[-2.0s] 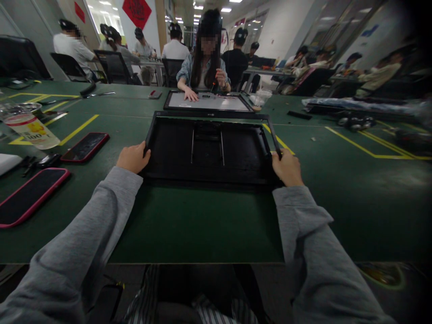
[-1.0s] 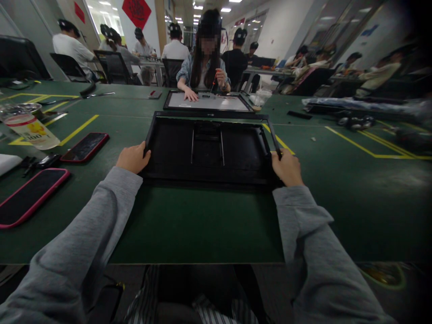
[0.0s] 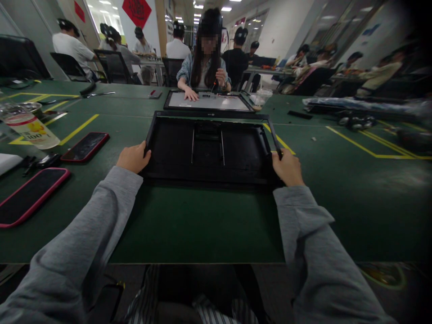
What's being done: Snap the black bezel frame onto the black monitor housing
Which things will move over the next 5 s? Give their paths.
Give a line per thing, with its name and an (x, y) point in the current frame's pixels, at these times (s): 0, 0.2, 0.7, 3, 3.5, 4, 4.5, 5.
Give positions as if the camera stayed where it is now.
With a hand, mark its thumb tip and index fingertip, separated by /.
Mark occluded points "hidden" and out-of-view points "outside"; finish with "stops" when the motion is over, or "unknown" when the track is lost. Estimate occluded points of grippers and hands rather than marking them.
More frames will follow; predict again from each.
left hand: (151, 151)/(146, 145) (151, 152)/(146, 144) (151, 152)/(146, 144) (148, 146)/(143, 136) (148, 148)/(146, 143) stops

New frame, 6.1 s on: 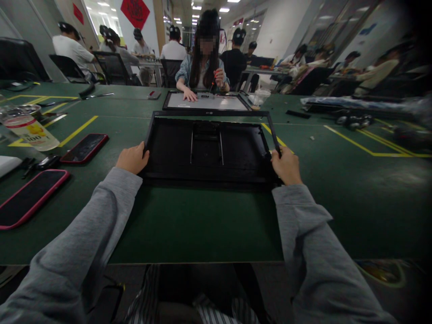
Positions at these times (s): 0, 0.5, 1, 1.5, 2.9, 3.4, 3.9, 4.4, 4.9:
left hand: (149, 152)/(145, 145) (149, 152)/(144, 144) (149, 152)/(144, 144) (149, 153)/(144, 145) (150, 152)/(144, 144) (150, 153)/(144, 144) (149, 152)/(144, 144) (148, 151)/(144, 144) (147, 146)/(142, 135)

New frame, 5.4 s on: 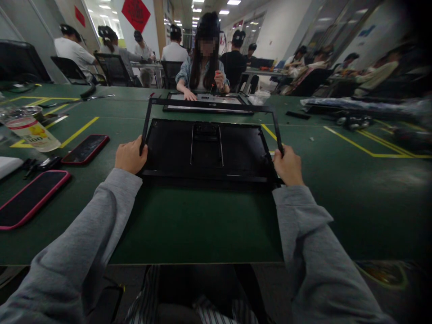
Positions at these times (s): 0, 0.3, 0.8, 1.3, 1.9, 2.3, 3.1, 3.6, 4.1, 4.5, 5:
black bezel frame: (211, 141) (210, 148) (209, 148) (218, 112) (210, 144) (208, 149) stops
left hand: (147, 147)/(142, 137) (148, 150)/(145, 143) (149, 151)/(145, 144) (136, 135)/(127, 116) (147, 148)/(143, 141) (148, 152)/(144, 147) (147, 152)/(141, 146) (146, 154)/(141, 150) stops
right hand: (276, 152)/(277, 147) (273, 155)/(275, 152) (273, 155)/(275, 151) (301, 143)/(305, 134) (275, 154)/(278, 151) (271, 155)/(272, 153) stops

